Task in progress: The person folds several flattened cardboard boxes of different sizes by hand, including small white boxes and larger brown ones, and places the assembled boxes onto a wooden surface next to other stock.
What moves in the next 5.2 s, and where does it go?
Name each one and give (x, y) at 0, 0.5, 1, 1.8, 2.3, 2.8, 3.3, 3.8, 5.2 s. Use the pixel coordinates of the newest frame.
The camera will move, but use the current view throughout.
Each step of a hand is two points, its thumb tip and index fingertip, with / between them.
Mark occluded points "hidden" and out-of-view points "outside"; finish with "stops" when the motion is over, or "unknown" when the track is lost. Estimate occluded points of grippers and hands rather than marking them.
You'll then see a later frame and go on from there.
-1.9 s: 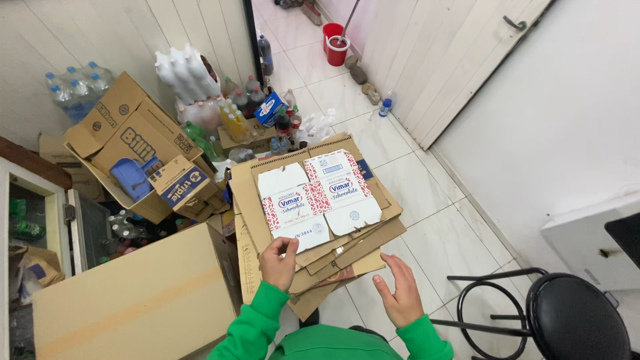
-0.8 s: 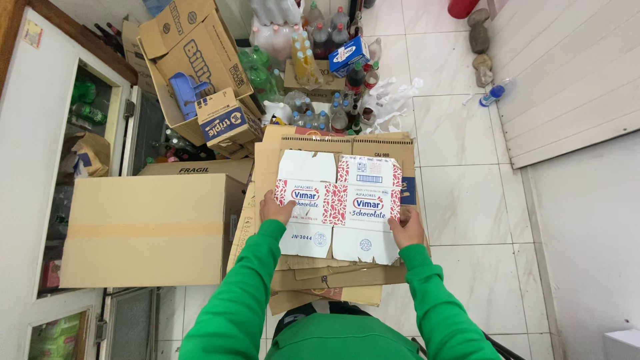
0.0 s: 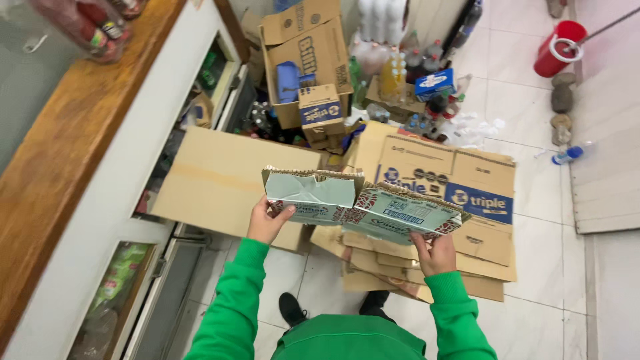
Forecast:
white Vimar cardboard box with red pattern: (360, 207) (246, 225) (231, 196) (223, 178) (218, 183) (206, 165) (213, 171) (218, 177) (225, 183)
left hand: (296, 210)/(284, 202) (193, 244)/(175, 232) (184, 212)/(158, 195) (169, 179)/(165, 180) (181, 188)/(177, 190) (167, 180)/(164, 151) (181, 164)/(186, 148) (208, 150)/(226, 137) (225, 164)/(217, 147)
right hand: (413, 233)/(424, 226) (295, 221)/(308, 206) (286, 193)/(295, 185) (280, 181)/(305, 174) (235, 176)/(279, 180) (252, 203)/(268, 174) (230, 213)/(235, 200) (231, 227)/(232, 221) (237, 175)/(259, 160)

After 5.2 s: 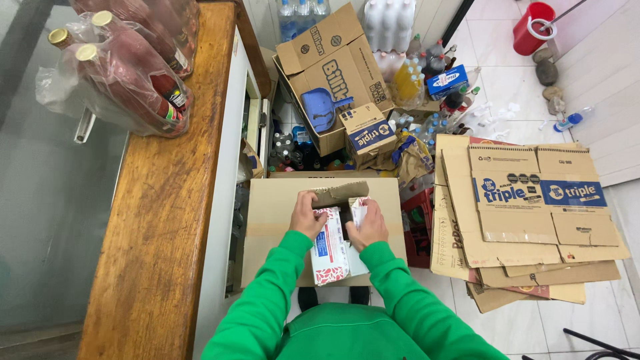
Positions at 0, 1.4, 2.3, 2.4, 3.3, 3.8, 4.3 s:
left hand: (325, 214)/(316, 199) (319, 230)/(320, 209) (300, 217)/(305, 213) (302, 219)/(306, 209) (324, 250)/(312, 231) (320, 252)/(316, 228) (335, 261)/(336, 235)
right hand: (348, 224)/(364, 202) (342, 221)/(364, 204) (358, 225)/(369, 210) (368, 217)/(372, 212) (360, 279)/(363, 242) (348, 246)/(362, 218) (341, 225)/(354, 193)

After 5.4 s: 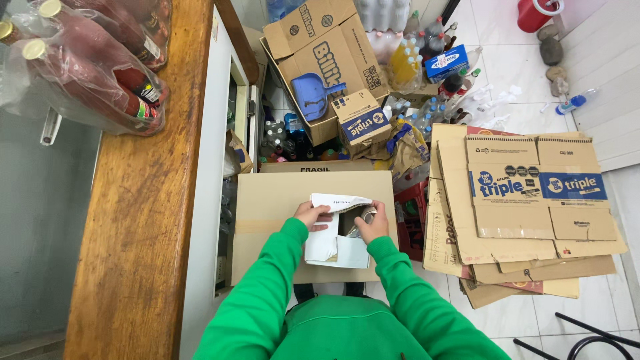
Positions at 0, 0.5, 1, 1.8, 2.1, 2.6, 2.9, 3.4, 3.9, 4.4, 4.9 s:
white Vimar cardboard box with red pattern: (340, 230) (338, 231) (338, 231) (339, 230) (333, 212) (226, 195) (160, 189) (141, 165) (121, 159) (102, 157) (102, 157)
left hand: (330, 206)/(325, 206) (323, 221)/(325, 203) (330, 243)/(310, 205) (337, 242)/(311, 216) (317, 234)/(294, 211) (226, 263)/(175, 240) (145, 243)/(104, 227) (90, 197)/(89, 193) (85, 207)/(55, 207) (195, 239)/(168, 224) (354, 262)/(339, 228)
right hand: (357, 220)/(369, 203) (355, 220)/(367, 201) (343, 228)/(364, 204) (352, 237)/(363, 221) (352, 230)/(364, 201) (267, 227)/(259, 171) (183, 223)/(188, 174) (136, 204)/(159, 166) (145, 202)/(153, 168) (215, 219)/(216, 201) (373, 258)/(369, 245)

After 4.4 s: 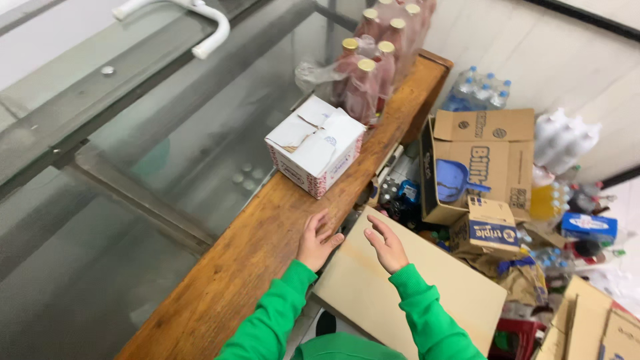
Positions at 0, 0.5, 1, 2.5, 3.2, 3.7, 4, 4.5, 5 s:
brown Triple cardboard box with blue label: (622, 342) (622, 342) (622, 342) outside outside outside (467, 341) (431, 300) (439, 287)
left hand: (344, 234)/(326, 209) (464, 348)/(458, 307) outside outside/(575, 329) outside/(588, 354) (464, 346)/(445, 323) (380, 327)/(354, 303) (367, 291)/(336, 273) (358, 262)/(371, 264)
right hand: (366, 229)/(368, 216) (479, 358)/(474, 343) outside outside outside outside outside (503, 326)/(503, 315) (494, 314)/(497, 296)

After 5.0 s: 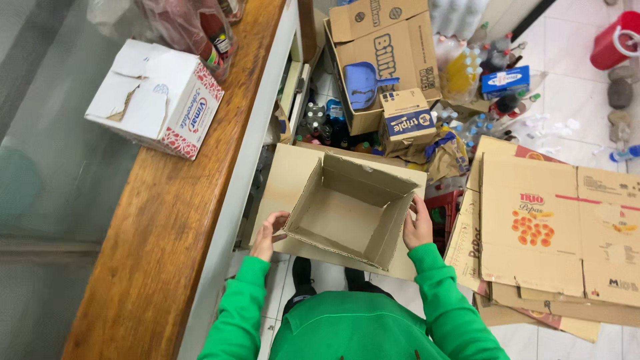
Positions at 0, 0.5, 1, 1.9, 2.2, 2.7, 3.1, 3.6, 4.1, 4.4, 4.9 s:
brown Triple cardboard box with blue label: (350, 210) (342, 205) (352, 193) (351, 202) (350, 200) (350, 193) (346, 192) (353, 196) (350, 195) (355, 200) (358, 202)
left hand: (264, 219)/(288, 212) (303, 211)/(303, 175) (315, 226)/(300, 189) (304, 199)/(301, 184) (299, 213)/(299, 172) (322, 161)/(341, 138) (317, 161)/(333, 136) (321, 174)/(336, 147) (342, 177)/(337, 141) (335, 166)/(340, 161) (336, 179)/(338, 172)
right hand: (408, 213)/(408, 196) (362, 270)/(374, 240) (405, 213)/(403, 211) (384, 257)/(384, 227) (377, 256)/(385, 249) (381, 253)/(384, 250) (364, 244)/(376, 240) (362, 214)/(382, 194) (353, 190)/(378, 164) (386, 190)/(399, 167) (398, 186)/(405, 174)

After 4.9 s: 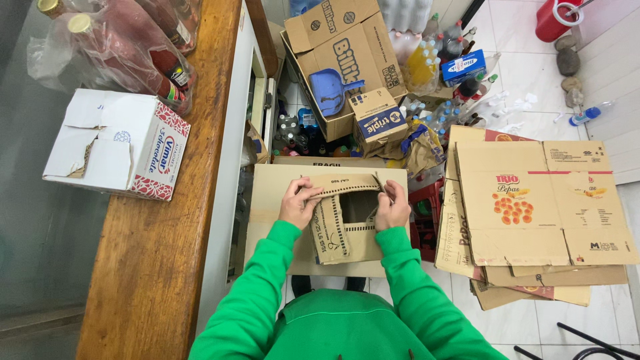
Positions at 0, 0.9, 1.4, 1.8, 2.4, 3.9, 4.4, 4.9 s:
brown Triple cardboard box with blue label: (346, 218) (340, 218) (338, 190) (339, 208) (343, 213) (341, 218) stops
left hand: (320, 196)/(322, 188) (333, 233)/(303, 190) (276, 202)/(286, 185) (301, 223)/(305, 208) (312, 243)/(306, 207) (335, 168)/(323, 188) (331, 198)/(323, 200) (326, 203)/(308, 192)
right hand: (382, 192)/(387, 178) (354, 202)/(371, 198) (378, 220)/(383, 185) (359, 254)/(373, 210) (356, 233)/(367, 222) (352, 201)/(365, 182) (362, 202)/(372, 183) (363, 201)/(372, 188)

